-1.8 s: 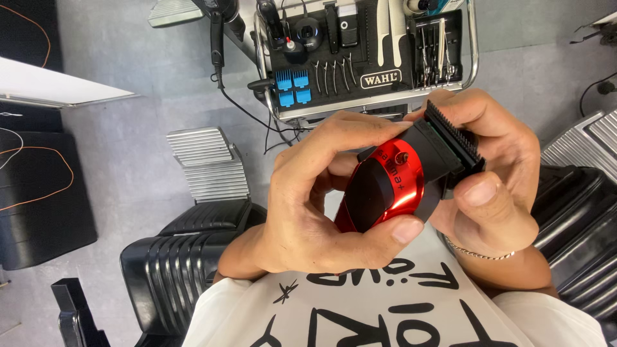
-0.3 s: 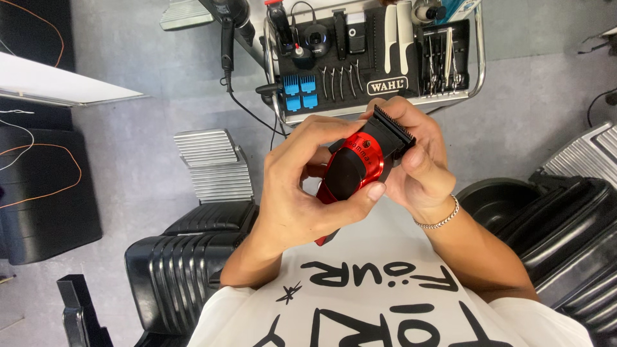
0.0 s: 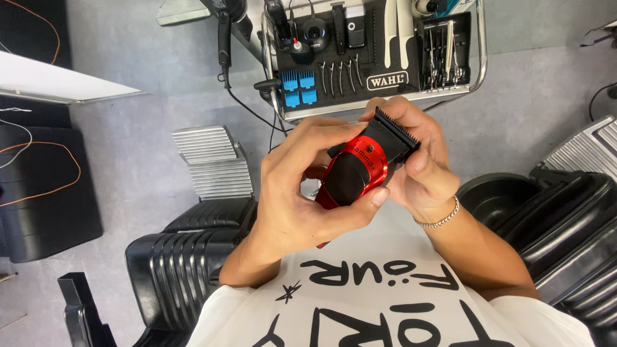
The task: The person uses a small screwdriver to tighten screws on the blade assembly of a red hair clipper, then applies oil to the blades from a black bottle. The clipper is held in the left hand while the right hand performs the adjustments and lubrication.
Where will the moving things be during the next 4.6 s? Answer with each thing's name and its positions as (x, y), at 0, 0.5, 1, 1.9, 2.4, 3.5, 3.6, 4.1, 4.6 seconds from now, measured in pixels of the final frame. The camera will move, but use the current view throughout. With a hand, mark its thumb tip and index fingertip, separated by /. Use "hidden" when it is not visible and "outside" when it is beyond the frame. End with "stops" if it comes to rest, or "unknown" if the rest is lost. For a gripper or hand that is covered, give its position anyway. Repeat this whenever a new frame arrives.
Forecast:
red and black hair clipper: (360, 169) (359, 168) (361, 164) (362, 179) (358, 179) (354, 180) (353, 179) (353, 180) (359, 161)
left hand: (380, 192)/(360, 131) (385, 178)/(357, 127) (390, 171)/(358, 130) (379, 195)/(368, 140) (376, 194)/(365, 144) (364, 195)/(359, 144) (369, 192)/(362, 143) (367, 193)/(358, 146) (356, 176)/(360, 118)
right hand: (424, 157)/(373, 127) (429, 142)/(374, 131) (428, 130)/(372, 126) (435, 175)/(385, 147) (427, 175)/(385, 150) (416, 173)/(384, 149) (415, 173)/(385, 149) (411, 173)/(383, 149) (477, 178)/(397, 115)

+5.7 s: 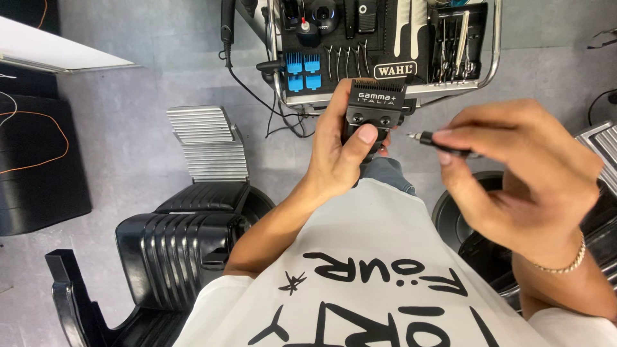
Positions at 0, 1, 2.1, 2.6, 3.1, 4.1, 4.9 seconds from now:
red and black hair clipper: (371, 123) (374, 122) (386, 129) (386, 129) (390, 130) (390, 119) (447, 183)
small black screwdriver: (443, 144) (430, 146) (435, 152) (428, 156) (426, 156) (543, 101) hidden
left hand: (373, 129)/(378, 97) (391, 130)/(377, 96) (406, 141)/(389, 105) (395, 151)/(389, 106) (405, 151)/(393, 104) (415, 142)/(394, 84) (432, 234)/(439, 125)
right hand: (441, 142)/(446, 126) (467, 166)/(417, 144) (464, 172)/(421, 143) (440, 176)/(412, 153) (435, 174)/(410, 148) (528, 108)/(541, 107) (514, 193)/(503, 118)

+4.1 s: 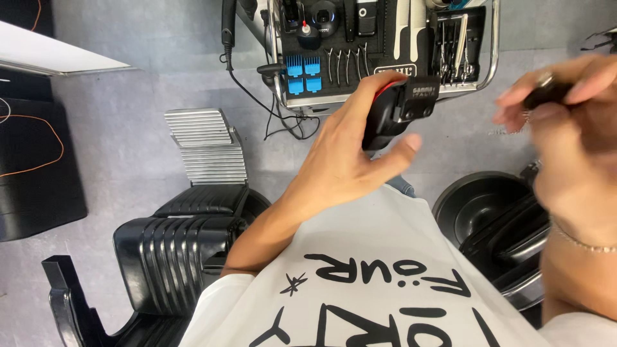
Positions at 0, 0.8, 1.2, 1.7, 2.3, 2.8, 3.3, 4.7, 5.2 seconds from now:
red and black hair clipper: (393, 114) (454, 175) (452, 200) (453, 210) (448, 211) (445, 197) (434, 96) (493, 184) (494, 181)
small black screwdriver: (546, 94) hidden hidden hidden hidden hidden hidden (465, 234) (465, 232)
left hand: (419, 137)/(398, 79) (439, 226)/(448, 116) (430, 260)/(439, 145) (428, 269)/(434, 150) (421, 269)/(438, 152) (421, 246)/(424, 133) (442, 135)/(397, 62) (455, 210)/(434, 143) (457, 208)/(436, 141)
right hand: (531, 102)/(545, 100) (522, 184)/(508, 111) (520, 232)/(505, 131) (524, 243)/(507, 135) (510, 244)/(500, 143) (532, 234)/(492, 119) (455, 143)/(435, 83) (519, 251)/(461, 205) (518, 247)/(461, 202)

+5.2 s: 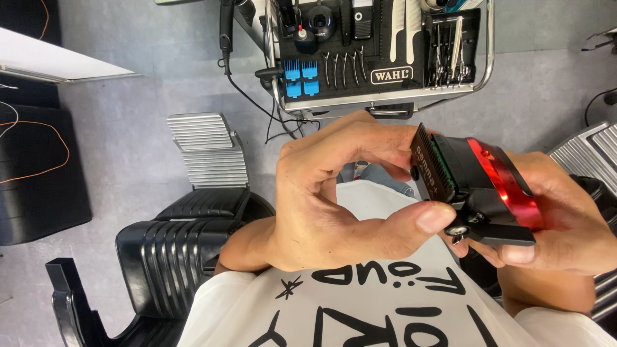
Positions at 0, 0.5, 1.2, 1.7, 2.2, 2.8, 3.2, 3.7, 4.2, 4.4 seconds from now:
red and black hair clipper: (480, 189) (476, 184) (475, 187) (441, 106) (423, 125) (428, 113) (396, 108) (382, 121) (388, 127) (390, 128)
small black screwdriver: (456, 238) (456, 233) (457, 236) hidden hidden hidden (487, 122) (459, 133) (442, 145) (442, 145)
left hand: (440, 217)/(417, 151) (438, 211)/(419, 143) (439, 212)/(421, 146) (399, 129)/(398, 126) (383, 120)/(384, 150) (419, 147)/(388, 82) (370, 109)/(382, 61) (388, 121)/(391, 108) (402, 131)/(387, 100) (405, 136)/(391, 101)
right hand: (507, 254)/(452, 208) (510, 247)/(448, 206) (512, 248)/(449, 210) (409, 133)/(451, 110) (386, 146)/(430, 119) (404, 138)/(452, 102) (456, 137)/(485, 100) (464, 129)/(466, 115) (470, 152)/(445, 141) (477, 154)/(438, 137)

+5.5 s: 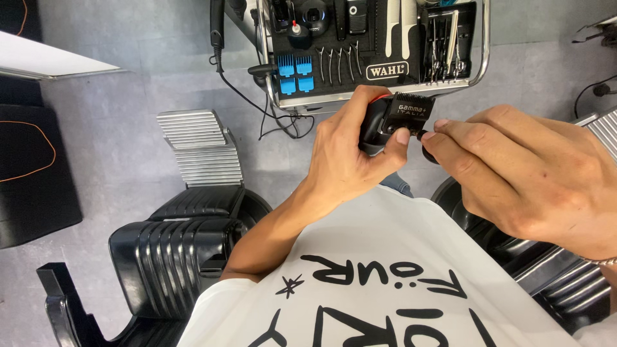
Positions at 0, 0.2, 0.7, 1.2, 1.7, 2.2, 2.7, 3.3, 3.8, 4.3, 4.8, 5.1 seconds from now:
red and black hair clipper: (391, 122) (391, 123) (399, 128) (399, 129) (400, 129) (399, 128) (398, 127) (434, 115) (506, 209) (498, 204) (489, 199) (486, 199)
small black screwdriver: (428, 143) (427, 143) (444, 146) (440, 147) (418, 148) (420, 149) (421, 148) (438, 216) (451, 269) (443, 243) (440, 238) (437, 238)
left hand: (405, 133)/(388, 96) (405, 132)/(388, 96) (409, 144)/(397, 101) (411, 148)/(398, 105) (411, 150)/(397, 105) (408, 146)/(396, 104) (409, 145)/(397, 101) (422, 162)/(411, 81) (432, 224)/(442, 144) (449, 226)/(430, 159) (447, 217)/(427, 156) (448, 211)/(427, 160)
right hand: (472, 150)/(438, 129) (473, 146)/(439, 127) (472, 159)/(438, 141) (441, 163)/(423, 142) (433, 160)/(423, 139) (464, 151)/(431, 130) (465, 152)/(441, 135) (449, 129)/(426, 104) (556, 198)/(445, 223) (544, 200)/(442, 206) (543, 181)/(439, 202) (537, 180)/(443, 209)

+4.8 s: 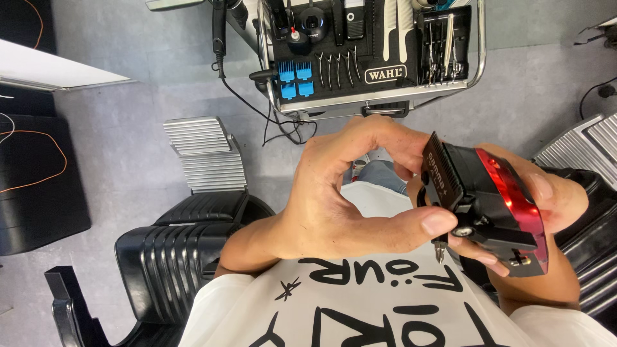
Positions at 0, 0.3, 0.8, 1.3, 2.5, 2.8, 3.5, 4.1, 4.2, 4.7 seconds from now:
red and black hair clipper: (486, 202) (482, 203) (482, 205) (482, 205) (484, 198) (456, 145) (381, 124) (386, 126) (388, 127) (394, 133)
small black screwdriver: (440, 242) (437, 242) (437, 243) (436, 243) (439, 232) (447, 203) (470, 107) (446, 144) (447, 146) (424, 153)
left hand: (442, 221)/(422, 161) (443, 214)/(422, 165) (445, 212)/(420, 166) (444, 213)/(421, 169) (445, 205)/(427, 155) (390, 123)/(374, 64) (389, 128)/(383, 79) (406, 135)/(389, 100) (407, 137)/(389, 99) (406, 150)/(400, 108)
right hand: (540, 185)/(439, 206) (534, 184)/(443, 213) (537, 183)/(441, 216) (536, 182)/(442, 213) (533, 173)/(434, 192) (441, 162)/(455, 119) (467, 110)/(494, 84) (479, 144)/(452, 136) (474, 148)/(447, 138) (464, 178)/(437, 154)

